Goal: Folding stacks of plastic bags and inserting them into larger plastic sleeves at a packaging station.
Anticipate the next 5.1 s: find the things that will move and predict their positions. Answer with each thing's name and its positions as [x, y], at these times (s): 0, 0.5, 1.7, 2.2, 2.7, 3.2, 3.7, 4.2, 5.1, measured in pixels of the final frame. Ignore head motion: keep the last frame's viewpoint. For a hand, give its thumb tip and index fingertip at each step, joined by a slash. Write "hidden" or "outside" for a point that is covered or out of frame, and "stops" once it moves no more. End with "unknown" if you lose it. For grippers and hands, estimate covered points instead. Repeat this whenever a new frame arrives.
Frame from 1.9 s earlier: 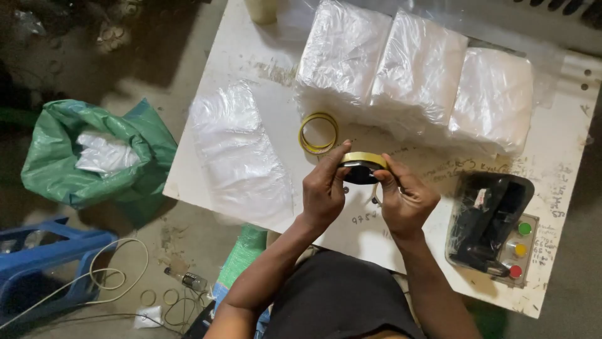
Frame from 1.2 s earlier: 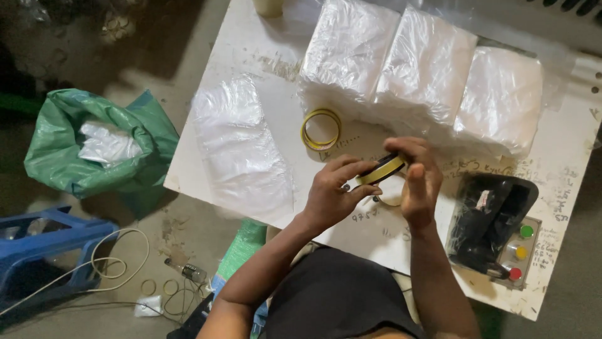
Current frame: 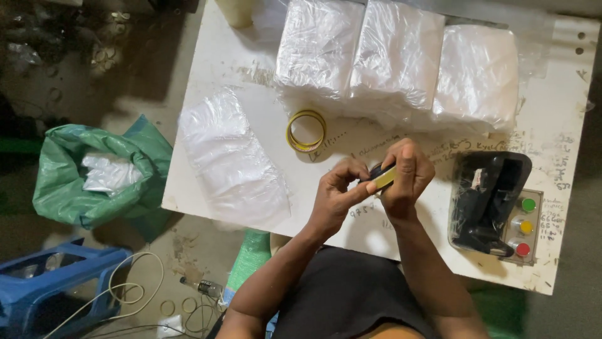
yellow tape roll on black hub: [383, 177] [369, 174] [382, 184] [400, 172] [397, 178] [403, 194] [411, 172] [414, 182] [533, 208]
left hand: [375, 183]/[367, 179] [366, 178]/[364, 168] [361, 192]/[375, 179] [379, 182]/[374, 172] [372, 183]/[371, 184] [384, 207]/[385, 169] [378, 166]/[374, 167] [355, 148]/[356, 188] [331, 166]/[345, 149]
right hand: [408, 147]/[387, 172] [383, 172]/[391, 142] [402, 165]/[394, 175] [402, 171]/[416, 177] [410, 175]/[418, 182] [426, 162]/[409, 170] [401, 202]/[423, 186] [416, 205]/[416, 189] [542, 226]/[555, 221]

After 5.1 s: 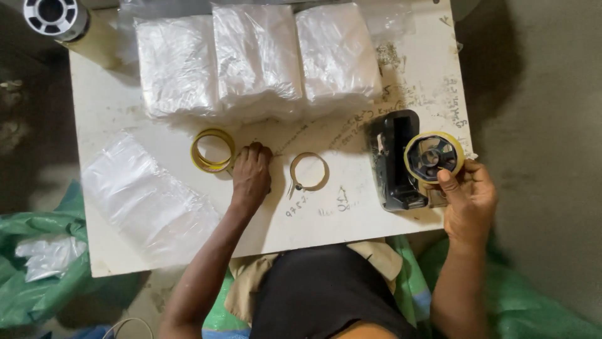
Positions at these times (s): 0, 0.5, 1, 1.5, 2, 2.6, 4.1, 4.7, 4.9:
yellow tape roll on black hub: [434, 157] [423, 155] [410, 162] [412, 150] [412, 148] [414, 147] [409, 161] stops
small metal spindle pin: [277, 154] [412, 160] hidden hidden hidden hidden hidden hidden hidden
left hand: [260, 175]/[266, 155] [399, 162]/[400, 160] [395, 167]/[392, 165] [392, 154]/[392, 154] [397, 154]/[396, 149] [390, 165]/[406, 150] [429, 225]/[423, 225] [404, 205]/[417, 196] [407, 206]/[422, 195]
right hand: [443, 171]/[456, 162] [429, 175]/[445, 168] [406, 183]/[425, 176] [408, 171]/[423, 165] [406, 171]/[423, 164] [404, 171]/[422, 165] [423, 208]/[418, 229] [410, 215]/[406, 223] [416, 218]/[414, 213]

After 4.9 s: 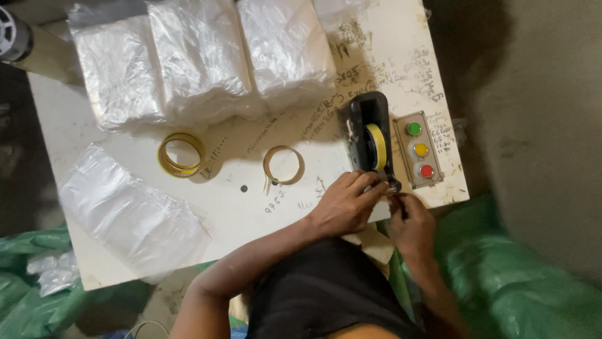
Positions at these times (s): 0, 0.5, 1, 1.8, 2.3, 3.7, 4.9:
yellow tape roll on black hub: [376, 147] [376, 147] [401, 79] hidden hidden hidden hidden
black tape dispenser: [373, 141] [373, 141] [392, 86] outside stops
stack of yellow tape rolls: [182, 154] [182, 154] [182, 154] [195, 156] [114, 153] [80, 109] [80, 109]
empty cardboard tape core: [283, 165] [283, 165] [283, 165] [283, 165] [283, 165] [58, 331] hidden
left hand: [378, 194]/[392, 182] [320, 201]/[320, 201] [141, 193]/[132, 181] [193, 158]/[168, 146] [101, 162]/[109, 167] outside [13, 313]/outside
right hand: [397, 204]/[394, 199] [391, 204]/[410, 199] [372, 120]/[411, 109] [413, 35]/[449, 23] [319, 147]/[323, 136] [263, 226]/[257, 217] [354, 73]/[357, 70]

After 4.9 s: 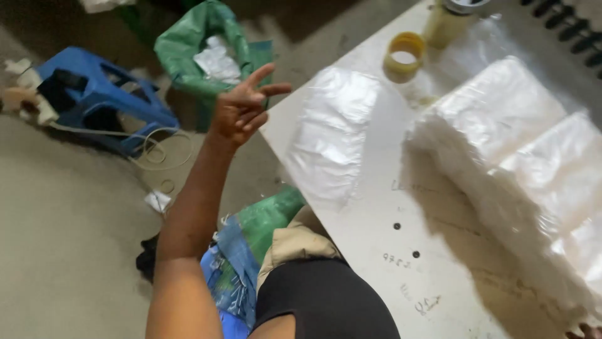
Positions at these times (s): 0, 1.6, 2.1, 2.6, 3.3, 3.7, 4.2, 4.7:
stack of translucent plastic bags: hidden [395, 8] [348, 78] [311, 133] [442, 267] [419, 251] [435, 257] [426, 267]
stack of translucent plastic bags: hidden outside [529, 331] stops
left hand: [260, 99]/[272, 69] [337, 40]/[360, 19] unknown
right hand: [568, 282]/[573, 284] [579, 331]/[582, 315] outside outside [422, 287]/[416, 266] [401, 266]/[416, 240] [405, 266]/[440, 244] [415, 306]/[426, 256]

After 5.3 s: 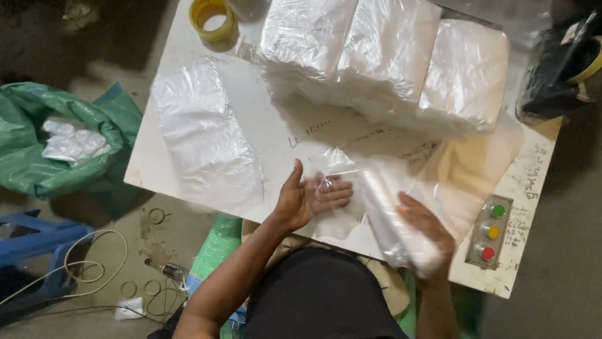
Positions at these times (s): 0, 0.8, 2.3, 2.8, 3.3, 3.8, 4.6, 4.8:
stack of translucent plastic bags: [397, 221] [379, 207] [307, 166] [312, 146] stops
stack of translucent plastic bags: [466, 179] [466, 179] [466, 179] [452, 189] [402, 297] [351, 277] [304, 173] [301, 147]
clear plastic sleeve: [337, 188] [357, 186] [314, 169] [318, 148] stops
left hand: [297, 159]/[342, 178] [326, 183]/[326, 186] [305, 151]/[321, 129] [335, 150]/[326, 126] [401, 259]/[399, 248] [327, 249]/[316, 247] [282, 164]/[278, 153] [268, 147]/[263, 105]
right hand: [400, 256]/[402, 212] [361, 227]/[361, 200] [330, 165]/[324, 162] [481, 161]/[527, 171] [431, 298]/[422, 289] [363, 274]/[330, 252] [313, 186]/[311, 164] [303, 155]/[327, 125]

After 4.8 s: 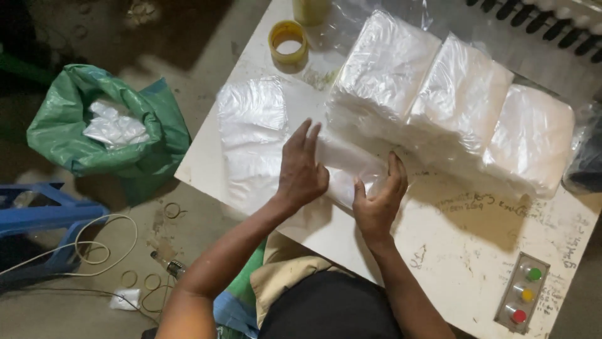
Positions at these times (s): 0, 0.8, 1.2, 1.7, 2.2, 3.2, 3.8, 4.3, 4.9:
stack of translucent plastic bags: [361, 176] [354, 185] [359, 205] [400, 248] [425, 260] [407, 234] [394, 214] [367, 208] [402, 206]
stack of translucent plastic bags: [348, 171] [353, 175] [364, 194] [414, 239] [441, 259] [424, 235] [412, 216] [381, 207] [421, 204]
clear plastic sleeve: [366, 179] [355, 188] [357, 208] [397, 250] [424, 262] [406, 236] [393, 216] [368, 209] [404, 207]
clear plastic sleeve: [254, 146] [254, 146] [254, 146] [294, 176] [400, 225] [397, 213] [387, 217] [385, 221] [407, 208]
left hand: [317, 166]/[323, 127] [331, 156]/[324, 129] [326, 188]/[317, 165] [342, 190]/[340, 186] [383, 217]/[383, 203] [375, 205]/[391, 194] [423, 255]/[424, 253] [435, 301]/[442, 287] [382, 215]/[392, 191]
right hand: [351, 180]/[381, 156] [363, 172]/[368, 149] [366, 213]/[366, 197] [433, 233]/[459, 217] [425, 274]/[439, 255] [402, 252]/[406, 228] [416, 230]/[415, 230] [419, 204]/[418, 204] [342, 207]/[367, 166]

